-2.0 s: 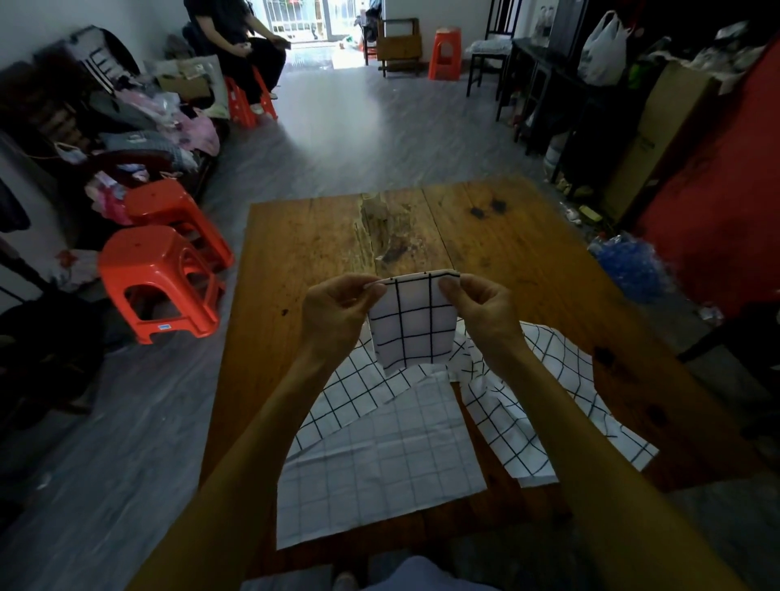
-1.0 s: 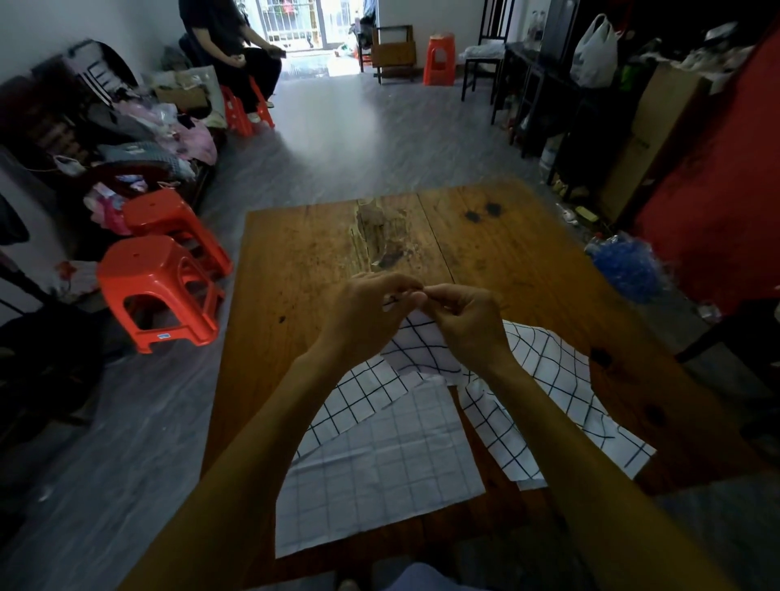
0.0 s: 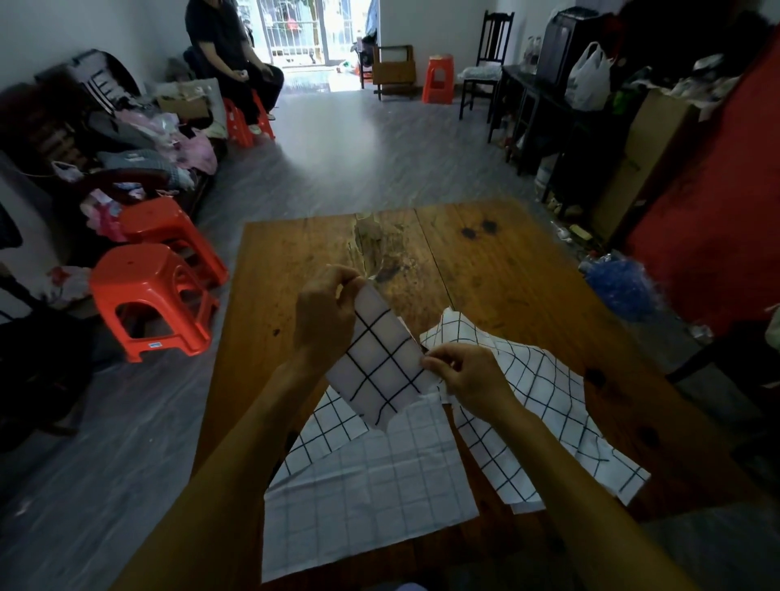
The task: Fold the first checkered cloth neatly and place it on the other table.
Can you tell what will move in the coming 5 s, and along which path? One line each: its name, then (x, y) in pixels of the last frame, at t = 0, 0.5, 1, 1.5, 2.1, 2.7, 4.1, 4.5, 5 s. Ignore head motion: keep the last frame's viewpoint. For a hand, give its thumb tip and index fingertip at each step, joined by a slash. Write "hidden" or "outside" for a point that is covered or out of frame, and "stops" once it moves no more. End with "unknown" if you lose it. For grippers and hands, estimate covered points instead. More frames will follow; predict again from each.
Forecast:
white checkered cloth: (380, 357) (387, 367) (376, 357) (394, 368) (326, 405) (64, 569) outside (25, 252) (127, 199)
left hand: (353, 278)/(355, 277) (376, 290)/(377, 289) (353, 278)/(353, 278) (405, 306)/(393, 302) (309, 392)/(296, 381) outside outside outside (93, 178)/(97, 166)
right hand: (425, 359)/(424, 358) (397, 320)/(391, 326) (422, 370)/(417, 367) (404, 340)/(400, 341) (357, 391)/(350, 376) (18, 589)/(20, 542) outside outside/(7, 222) (112, 180)/(123, 176)

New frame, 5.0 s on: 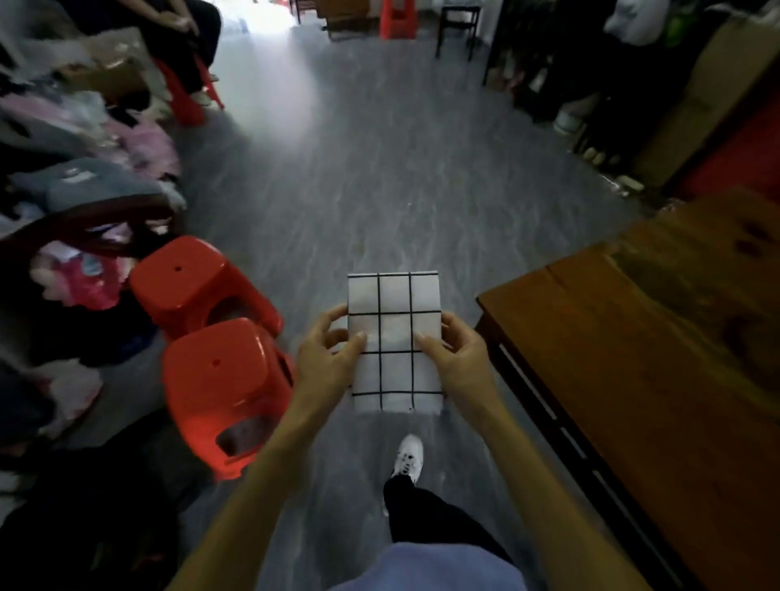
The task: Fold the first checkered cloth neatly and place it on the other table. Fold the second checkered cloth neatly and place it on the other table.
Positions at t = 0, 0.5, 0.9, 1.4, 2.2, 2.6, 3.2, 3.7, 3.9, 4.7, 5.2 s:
white checkered cloth: (395, 341) (449, 213) (483, 186) (538, 166) (670, 202) (718, 231) (726, 233) stops
left hand: (365, 334)/(356, 305) (444, 170)/(448, 152) (471, 139)/(485, 122) (535, 114)/(552, 106) (702, 154)/(719, 155) (754, 187)/(771, 193) outside outside (720, 50)/(743, 74) (549, 95)/(557, 168) (425, 362)/(439, 440)
right hand: (415, 332)/(418, 314) (478, 185)/(481, 174) (495, 160)/(504, 153) (547, 132)/(557, 127) (693, 172)/(715, 168) (753, 196)/(772, 203) (747, 218)/(755, 237) (753, 114)/(766, 132) (687, 61)/(698, 85) (464, 125)/(446, 165) (345, 391)/(318, 478)

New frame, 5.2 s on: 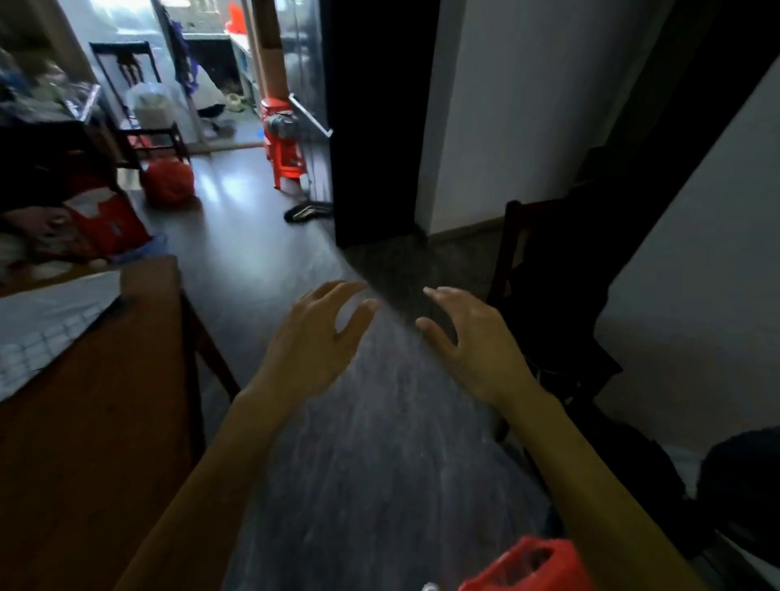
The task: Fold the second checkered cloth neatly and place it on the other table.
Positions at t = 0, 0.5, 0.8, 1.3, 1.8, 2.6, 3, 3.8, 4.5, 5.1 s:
white checkered cloth: (49, 323) (49, 323) (49, 323) (49, 323) (49, 323) (49, 323) (49, 323) (49, 323) outside outside
left hand: (371, 305)/(366, 291) (301, 205)/(284, 204) (231, 174)/(218, 177) (214, 146)/(203, 149) (169, 112)/(152, 118) outside outside (40, 265)/(41, 282) (8, 262)/(7, 267) outside
right hand: (417, 320)/(425, 290) (335, 211)/(328, 195) (275, 183)/(268, 173) (238, 146)/(231, 142) (177, 114)/(164, 111) (4, 138)/outside outside outside outside outside

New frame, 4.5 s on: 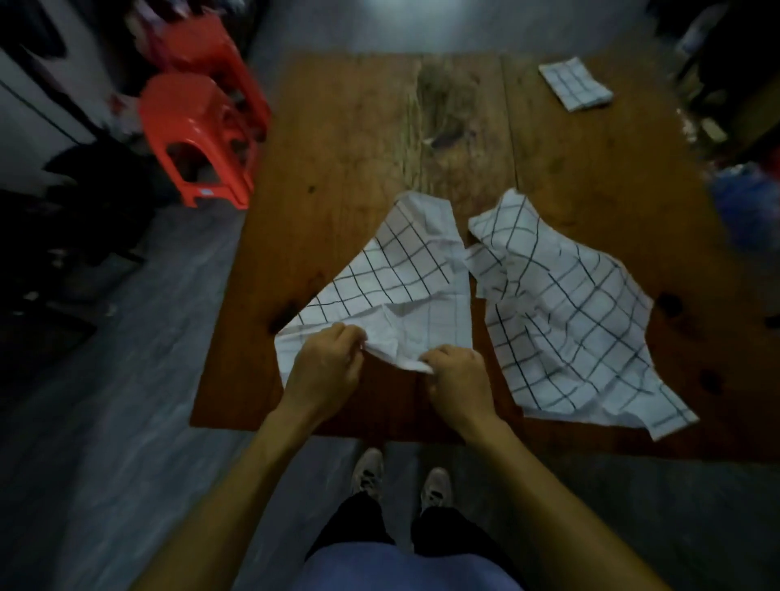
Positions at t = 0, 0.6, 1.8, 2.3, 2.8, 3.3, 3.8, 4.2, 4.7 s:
white checkered cloth: (390, 292) (402, 222) (406, 313) (389, 348) (397, 346) (394, 335) (386, 326) stops
left hand: (360, 347)/(362, 339) (325, 177)/(337, 176) (317, 391)/(325, 372) (376, 387)/(375, 362) (424, 343)/(415, 305) (346, 255)/(345, 262) (375, 265)/(368, 244) (378, 254)/(366, 230) (365, 356)/(360, 325)
right hand: (426, 369)/(418, 357) (462, 165)/(456, 171) (462, 364)/(449, 352) (443, 423)/(433, 395) (432, 360)/(431, 346) (433, 341)/(436, 343) (401, 289)/(402, 276) (401, 269)/(409, 242) (379, 355)/(386, 328)

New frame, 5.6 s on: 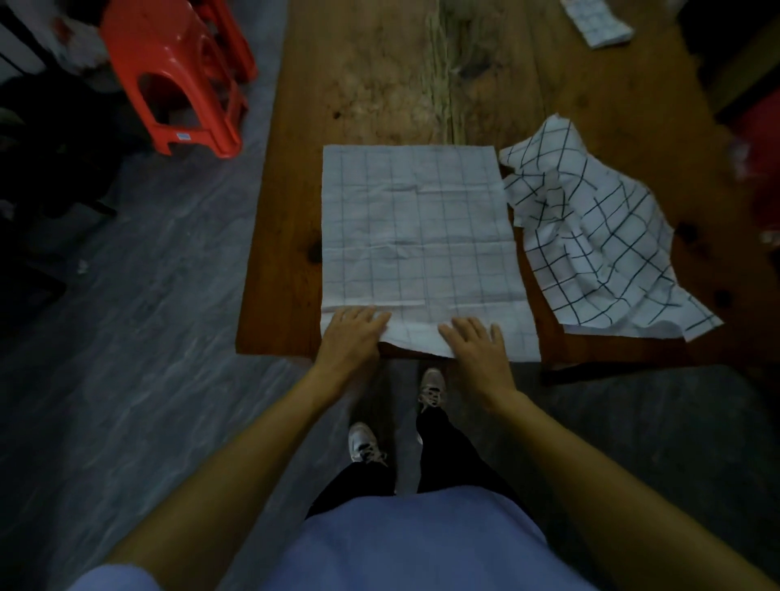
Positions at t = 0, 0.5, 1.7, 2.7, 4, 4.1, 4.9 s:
white checkered cloth: (420, 247) (412, 216) (416, 206) stops
left hand: (380, 327)/(387, 306) (345, 236)/(347, 240) (407, 184)/(398, 168) (395, 211)/(387, 191) (403, 225)/(395, 200) (391, 230)/(378, 201) (371, 208)/(355, 182)
right hand: (447, 366)/(440, 324) (481, 243)/(481, 253) (434, 184)/(442, 165) (442, 213)/(457, 193) (409, 221)/(415, 197) (427, 225)/(436, 200) (455, 212)/(463, 192)

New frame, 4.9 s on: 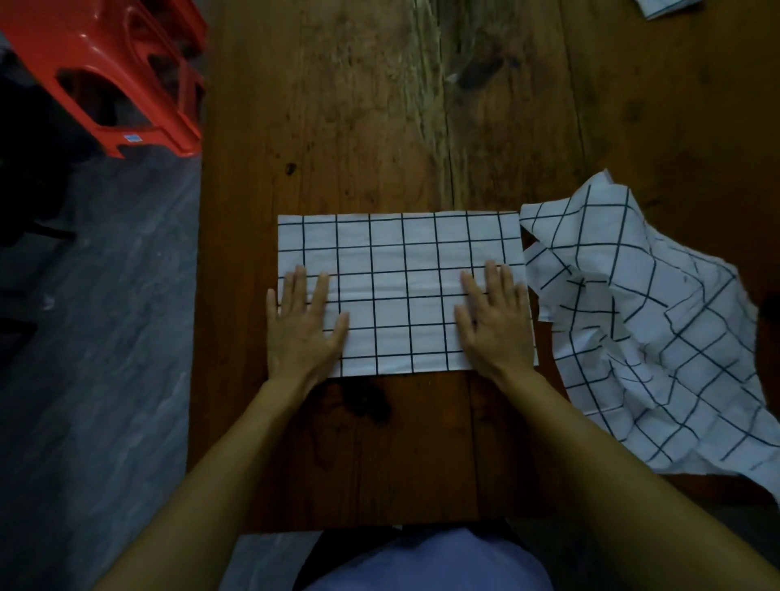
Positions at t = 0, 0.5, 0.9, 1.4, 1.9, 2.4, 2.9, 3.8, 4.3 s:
white checkered cloth: (405, 292) (405, 292) (405, 292) (405, 292) (405, 292) (405, 292) (403, 296) (435, 332) (484, 359)
left hand: (344, 311)/(321, 268) (373, 314)/(357, 273) (403, 309)/(393, 267) (347, 320)/(329, 279) (387, 386)/(390, 368) (386, 375)/(387, 363) (386, 355)/(389, 339) (367, 339)/(369, 332) (375, 336)/(362, 305)
right hand: (459, 305)/(469, 268) (443, 302)/(450, 268) (410, 318)/(408, 283) (479, 312)/(484, 277) (423, 382)/(419, 352) (421, 384)/(420, 357) (419, 362)/(417, 350) (533, 365)/(514, 361) (665, 366)/(690, 370)

